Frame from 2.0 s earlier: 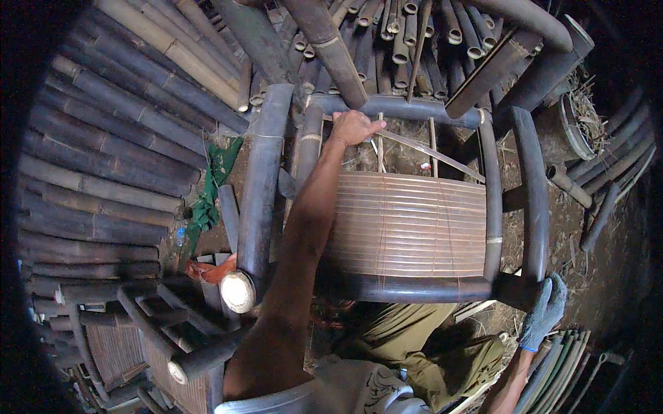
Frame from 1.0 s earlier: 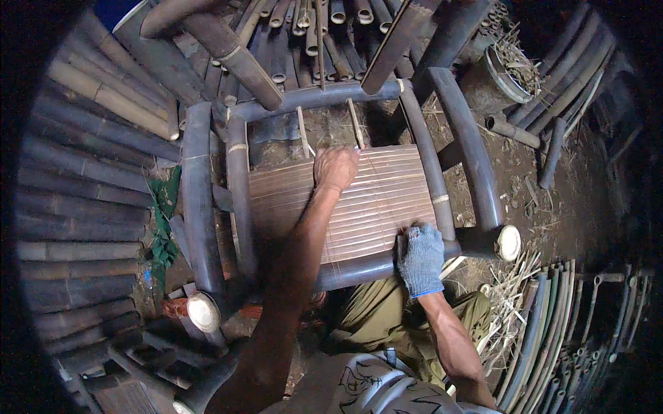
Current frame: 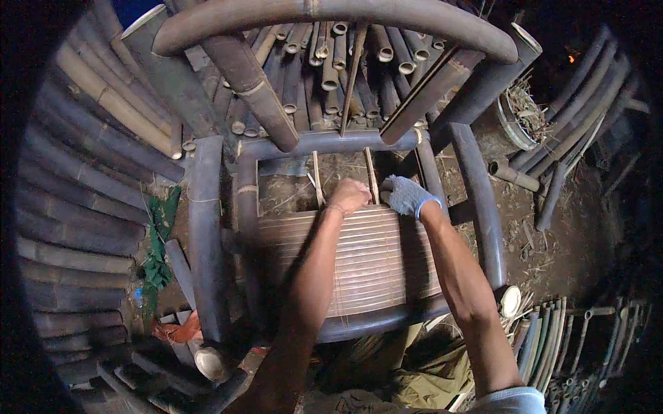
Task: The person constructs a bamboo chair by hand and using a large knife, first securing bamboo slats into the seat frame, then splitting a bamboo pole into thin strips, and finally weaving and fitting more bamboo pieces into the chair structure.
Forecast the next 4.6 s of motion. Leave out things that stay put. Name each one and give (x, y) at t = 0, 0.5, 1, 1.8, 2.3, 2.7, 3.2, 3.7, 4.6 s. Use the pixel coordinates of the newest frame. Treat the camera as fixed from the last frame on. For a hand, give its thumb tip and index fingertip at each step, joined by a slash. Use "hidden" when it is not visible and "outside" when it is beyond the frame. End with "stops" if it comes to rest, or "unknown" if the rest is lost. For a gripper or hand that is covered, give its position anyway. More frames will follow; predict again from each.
thin orange binding cord: (377, 199) (438, 235) (423, 225) (438, 212) (432, 241) hidden hidden hidden hidden
thin orange binding cord: (338, 285) (338, 285) (338, 285) (338, 285) (338, 285) (338, 285) (323, 266) (334, 211) (338, 215)
left hand: (371, 199)/(369, 200) (381, 196)/(380, 196) (377, 201)/(378, 193) (382, 207)/(378, 208) (374, 205)/(376, 199) (340, 304)/(350, 297) (315, 208)/(318, 199) (322, 203)/(320, 201) (336, 209)/(338, 209)
right hand: (384, 196)/(387, 194) (508, 266)/(511, 261) (490, 253)/(513, 221) (475, 221)/(480, 222) (478, 262)/(479, 266) (545, 305)/(571, 292) (506, 303)/(496, 292) (363, 185)/(365, 186) (344, 226)/(348, 212)

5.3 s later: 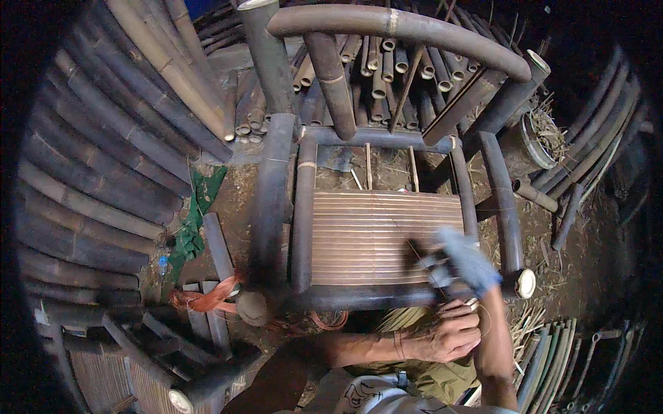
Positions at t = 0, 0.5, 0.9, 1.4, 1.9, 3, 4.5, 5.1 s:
bamboo strip, brown with pale inner face: (469, 304) (469, 304) (469, 304) (469, 304) (469, 304) (476, 302) (510, 352) (509, 360)
large knife with wooden handle: hidden hidden hidden hidden (492, 366) (496, 372) (546, 389) (537, 390)
thin orange binding cord: (479, 316) (407, 174) (373, 216) hidden hidden hidden hidden hidden
left hand: (473, 343)/(468, 339) (363, 183)/(358, 185) (369, 189)/(365, 194) (365, 194)/(365, 187) (469, 331)/(463, 327) (454, 331)/(453, 324) (527, 361)/(534, 353) (520, 375)/(527, 372)
right hand: (453, 236)/(446, 240) (464, 125)/(447, 131) (393, 240)/(395, 253) (426, 290)/(432, 278) (503, 411)/(518, 411) (461, 390)/(466, 389) (507, 406)/(516, 397) (506, 405)/(507, 402)

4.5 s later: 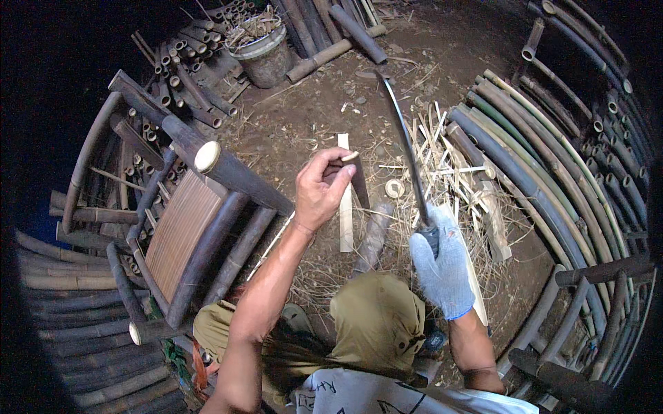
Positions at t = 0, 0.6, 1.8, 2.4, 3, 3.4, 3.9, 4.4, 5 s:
bamboo strip, brown with pale inner face: (358, 182) (357, 191) (367, 172) (374, 172) (343, 146) (338, 184) (322, 144) (286, 152) (336, 224)
narrow dark bamboo strip: hidden hidden hidden hidden (330, 164) (284, 201) stops
large knife with wooden handle: (408, 155) (367, 180) (382, 176) (383, 202) (378, 229) (438, 256) (427, 176) (292, 215) (376, 78)
left hand: (353, 169)/(347, 152) (363, 191)/(361, 178) (420, 133)/(391, 141) (393, 154)/(384, 146) (332, 104)/(322, 99) (340, 163)/(333, 153) (330, 192)/(331, 191) (299, 231)/(308, 237) (309, 322)/(311, 305)
right hand: (413, 238)/(427, 210) (383, 245)/(395, 237) (384, 212)/(401, 209) (384, 222)/(395, 226) (392, 261)/(406, 263) (437, 288)/(444, 279) (430, 219)/(445, 195) (332, 237)/(359, 217) (417, 122)/(437, 133)

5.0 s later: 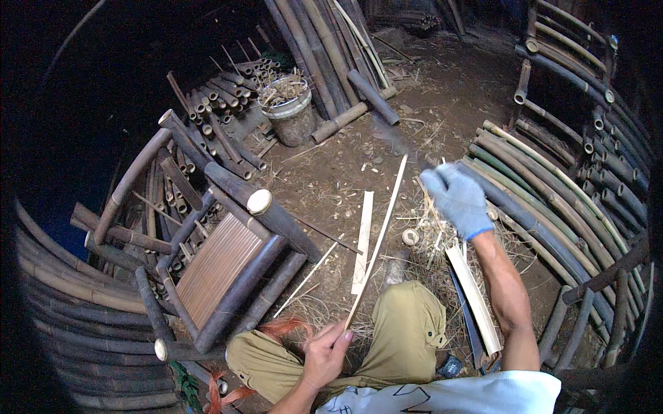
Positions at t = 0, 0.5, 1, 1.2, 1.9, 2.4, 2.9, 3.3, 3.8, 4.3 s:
bamboo strip, brown with pale inner face: (379, 243) (363, 204) (380, 248) (385, 256) (379, 258) (349, 240) (380, 254) (382, 290) (360, 278) (349, 234)
large knife with wooden handle: (399, 145) (358, 244) (395, 160) (450, 118) (384, 190) (358, 239) (386, 188) (462, 114) (400, 177) (339, 255)
left hand: (347, 334)/(349, 320) (358, 259)/(372, 274) (362, 327)/(364, 301) (346, 354)/(351, 333) (356, 315)/(369, 293) (341, 289)/(358, 290) (366, 310)/(370, 288) (346, 356)/(354, 343) (369, 254)/(351, 230) (344, 283)/(345, 267)
right hand: (428, 176)/(443, 183) (382, 272)/(397, 254) (417, 194)/(430, 196) (450, 156)/(457, 167) (406, 218)/(423, 210) (388, 261)/(405, 245) (401, 222)/(416, 216) (450, 155)/(454, 167) (377, 196)/(376, 208) (366, 266)/(385, 247)

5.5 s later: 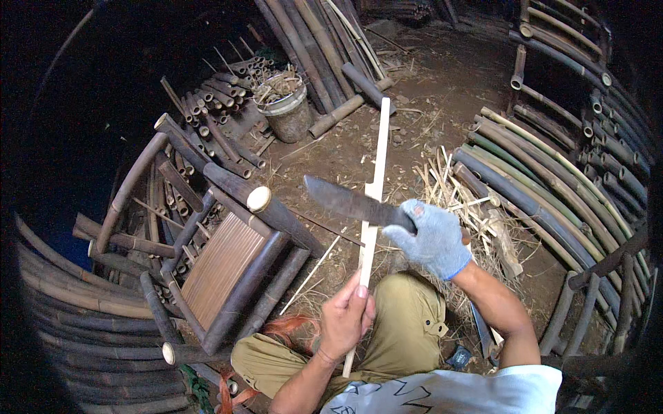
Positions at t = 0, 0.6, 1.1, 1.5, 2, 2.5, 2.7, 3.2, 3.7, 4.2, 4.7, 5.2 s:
bamboo strip, brown with pale inner face: (371, 233) (339, 226) (360, 231) (371, 260) (358, 231) (355, 252) (347, 244) (376, 263) (106, 223) (179, 259) (192, 254) (196, 251)
large knife with wooden handle: (365, 207) (362, 204) (359, 215) (433, 119) (356, 224) (427, 131) (347, 246) (406, 147) (432, 249) hidden hidden hidden
left hand: (363, 287)/(366, 266) (338, 280)/(350, 273) (360, 287)/(359, 263) (351, 345)/(356, 325) (355, 283)/(354, 266) (346, 325)/(352, 309) (331, 283)/(351, 260) (342, 323)/(366, 300) (108, 219)/(118, 205) (187, 233)/(184, 238) (213, 237)/(209, 234) (218, 237)/(212, 240)
right hand: (385, 234)/(405, 223) (396, 229)/(410, 219) (383, 237)/(403, 227) (441, 153)/(449, 165) (378, 248)/(401, 237) (438, 168)/(448, 179) (380, 260)/(399, 246) (423, 183)/(436, 184) (440, 257)/(452, 252) (275, 177)/(280, 158) (262, 190)/(274, 178) (260, 191)/(269, 183)

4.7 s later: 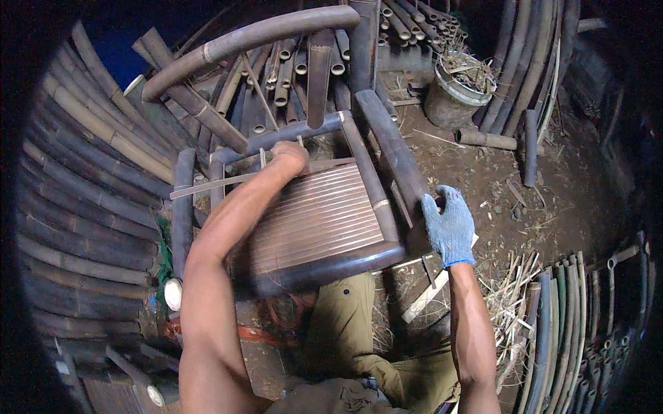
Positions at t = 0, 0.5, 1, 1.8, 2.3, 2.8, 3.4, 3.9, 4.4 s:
bamboo strip, brown with pale inner face: (264, 175) (267, 169) (280, 165) (287, 179) (280, 180) stops
thin orange binding cord: hidden hidden hidden hidden hidden (333, 130) (309, 173) (349, 156) (310, 169)
left hand: (302, 170)/(297, 161) (304, 170)/(292, 164) (260, 159)/(250, 165) (264, 181)/(259, 188) (324, 192)/(305, 168) (302, 169)/(298, 170) (300, 172)/(300, 177) (303, 163)/(307, 168) (305, 152)/(311, 160)
right hand: (429, 199)/(444, 192) (425, 197)/(436, 193) (444, 202)/(451, 198) (443, 203)/(449, 199) (370, 184)/(361, 139) (371, 95)/(375, 94) (312, 170)/(312, 167) (396, 120)/(397, 130) (510, 138)/(511, 123)

